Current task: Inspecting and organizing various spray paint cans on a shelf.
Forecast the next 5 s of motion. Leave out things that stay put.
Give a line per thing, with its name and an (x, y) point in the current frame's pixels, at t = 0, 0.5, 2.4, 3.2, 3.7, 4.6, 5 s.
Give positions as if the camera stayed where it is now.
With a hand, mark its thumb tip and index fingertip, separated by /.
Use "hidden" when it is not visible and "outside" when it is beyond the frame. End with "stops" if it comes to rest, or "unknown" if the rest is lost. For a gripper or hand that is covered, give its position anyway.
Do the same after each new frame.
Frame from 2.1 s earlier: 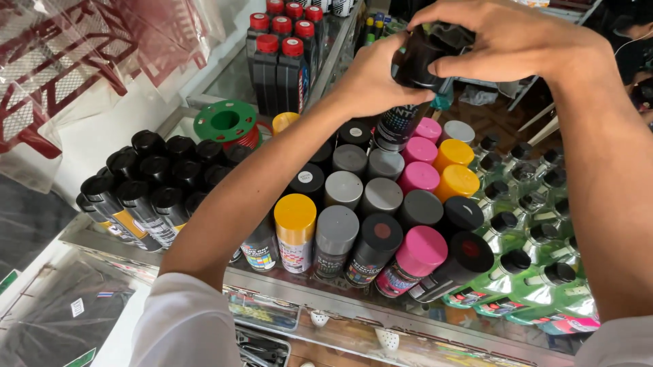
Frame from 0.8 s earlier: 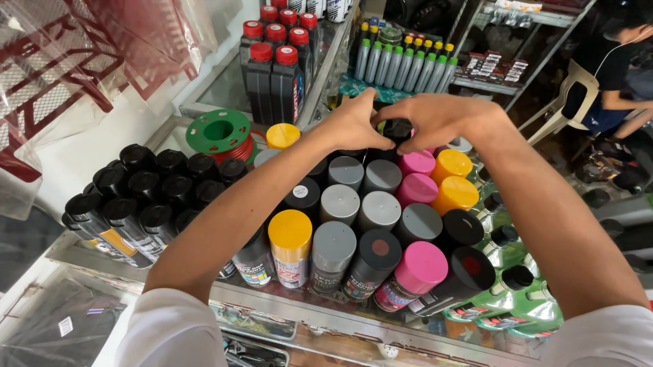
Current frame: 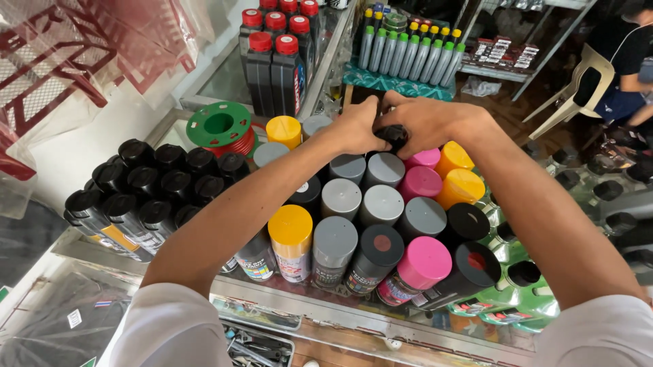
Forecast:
grey-capped spray paint can: hidden (393, 120) (448, 227) outside outside outside outside
dark wiping cloth: (393, 131) (404, 102) hidden outside outside outside outside
left hand: (389, 146)/(376, 116) (383, 130)/(379, 103) (460, 309)/(449, 228) outside outside outside outside
right hand: (401, 159)/(390, 139) (414, 127)/(388, 99) unknown

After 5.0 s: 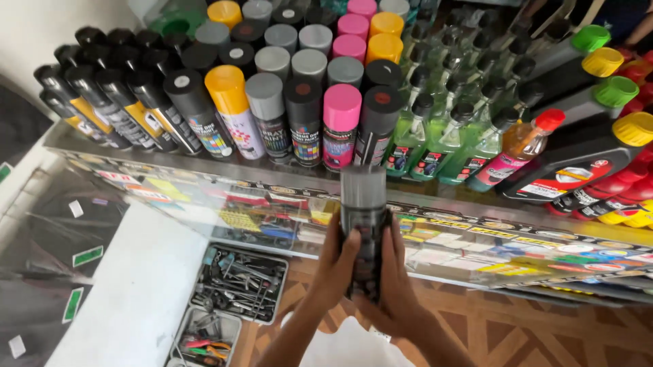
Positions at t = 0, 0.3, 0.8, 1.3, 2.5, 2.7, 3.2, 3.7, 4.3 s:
grey-capped spray paint can: (363, 230) (395, 236) (362, 237) (343, 226) (348, 213) (349, 217) (348, 225) (341, 222) (347, 227)
dark wiping cloth: (388, 222) (420, 196) (384, 197) (368, 189) (365, 251) (365, 260) hidden hidden hidden
left hand: (359, 246)/(351, 214) (389, 247)/(385, 215) (360, 246)/(357, 219) (342, 234)/(336, 212) (340, 227)/(334, 200) (348, 237)/(338, 205) (352, 237)/(350, 216) (348, 234)/(345, 215) (343, 240)/(337, 215)
right hand: (359, 294)/(386, 231) (398, 258)/(416, 196) (367, 264)/(382, 202) (335, 267)/(366, 196) (339, 282)/(370, 216) (356, 282)/(371, 218) (352, 279)/(371, 215) (344, 268)/(362, 200) (346, 261)/(366, 194)

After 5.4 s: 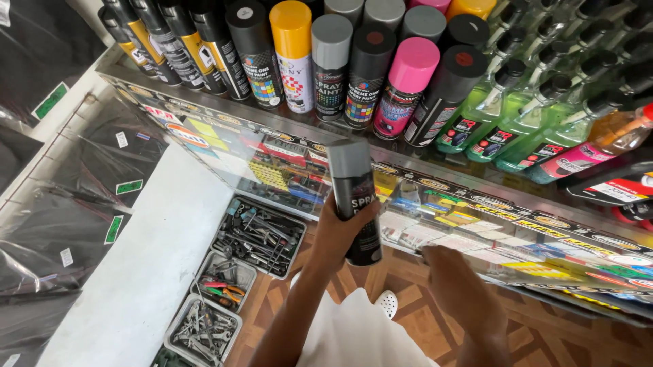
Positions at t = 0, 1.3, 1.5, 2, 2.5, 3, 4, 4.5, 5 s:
grey-capped spray paint can: (356, 202) (403, 212) (374, 200) (379, 207) (384, 203) (362, 188) (402, 222) (392, 223) (383, 247)
dark wiping cloth: (422, 254) (430, 160) (400, 248) (404, 207) (397, 239) (391, 269) (433, 220) (422, 205) (399, 231)
left hand: (375, 213)/(362, 195) (413, 220)/(391, 191) (388, 199)/(374, 186) (374, 206)/(377, 186) (392, 213)/(387, 188) (374, 195)/(367, 187) (411, 252)/(395, 193) (404, 248)/(378, 195) (399, 278)/(391, 224)
right hand: (429, 273)/(418, 258) (392, 247)/(424, 167) (374, 281)/(398, 206) (381, 267)/(402, 202) (389, 259)/(408, 192) (384, 261)/(391, 203) (410, 253)/(437, 186) (398, 253)/(425, 181) (387, 241)/(388, 215)

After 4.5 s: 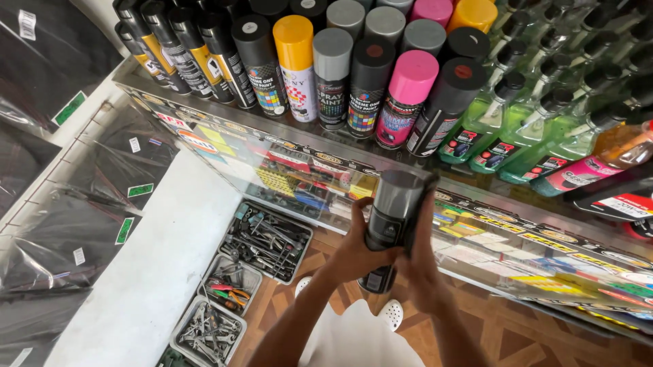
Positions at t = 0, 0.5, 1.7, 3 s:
grey-capped spray paint can: (389, 228) (379, 253) (374, 249) (373, 208)
dark wiping cloth: (418, 212) (395, 237) (403, 222) (405, 265)
left hand: (401, 254)/(377, 200) (395, 284)/(389, 229) (376, 281)/(380, 232) (388, 224)/(371, 181)
right hand: (393, 260)/(422, 188) (382, 247)/(384, 221) (395, 253)/(391, 209) (414, 231)/(382, 230)

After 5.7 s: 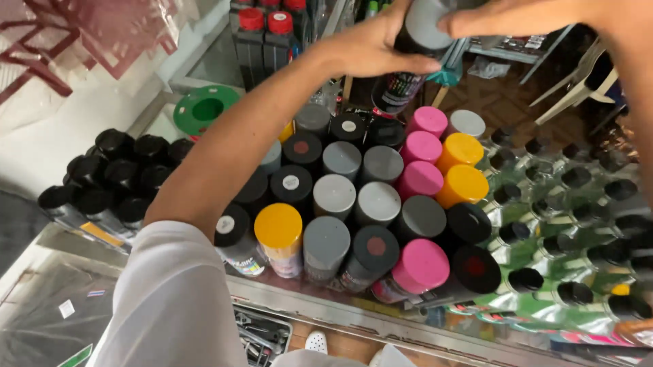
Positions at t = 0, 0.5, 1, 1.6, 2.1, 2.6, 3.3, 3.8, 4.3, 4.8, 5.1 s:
grey-capped spray paint can: (413, 56) (413, 52) (405, 81) (398, 89) (396, 96) (397, 100) stops
pink-capped spray paint can: (412, 272) (412, 272) (412, 272) (412, 272) (412, 272) (412, 272) (412, 272) (410, 264) (408, 272) (410, 294) (447, 342)
dark wiping cloth: hidden hidden (421, 69) (419, 83) (418, 87) (416, 93) (477, 75) (441, 280) (469, 318) outside outside
left hand: (431, 68)/(435, 5) (407, 92)/(416, 38) (404, 106)/(404, 74) (389, 113)/(393, 100) (389, 117)/(392, 98) (387, 112)/(390, 102) (397, 72)/(384, 60) (450, 207)/(465, 180) (389, 335)/(357, 310) (422, 338)/(381, 288) outside/(412, 321)
right hand: (487, 11)/(495, 4) (424, 66)/(417, 29) (407, 95)/(409, 73) (403, 110)/(408, 85) (410, 115)/(406, 94) (408, 117)/(403, 94) (481, 76)/(460, 60) (408, 270)/(443, 226) (408, 288)/(428, 241) (408, 328)/(429, 284) outside/(477, 349)

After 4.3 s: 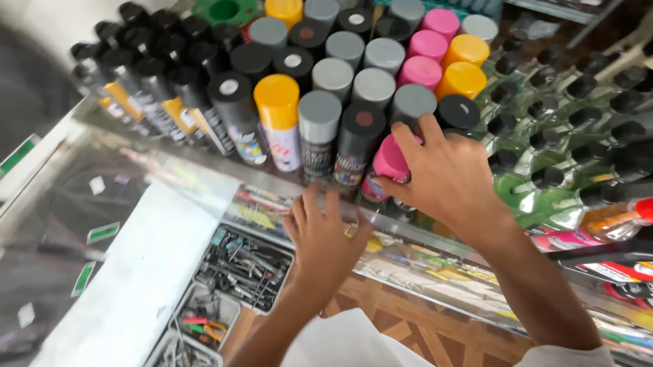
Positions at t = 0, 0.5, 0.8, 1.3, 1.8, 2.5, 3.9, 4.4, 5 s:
pink-capped spray paint can: (387, 167) (386, 187) (410, 213) (329, 250) (348, 266) (364, 256) (358, 266) (351, 257) (360, 253)
dark wiping cloth: (428, 188) (449, 219) (465, 242) hidden hidden hidden (383, 298) (364, 332) (373, 320)
left hand: (362, 222)/(336, 195) (394, 235)/(362, 184) (399, 274)/(382, 205) (322, 273)/(331, 251) (324, 278)/(348, 261) (332, 305)/(358, 258) (348, 288)/(357, 260) (344, 283)/(353, 259) (366, 291)/(358, 254)
right hand: (383, 175)/(405, 127) (377, 209)/(399, 164) (406, 259)/(421, 189) (310, 328)/(329, 281) (337, 303)/(345, 265) outside/(354, 320) (354, 355)/(370, 297) (368, 350)/(370, 316) (374, 323)/(380, 311)

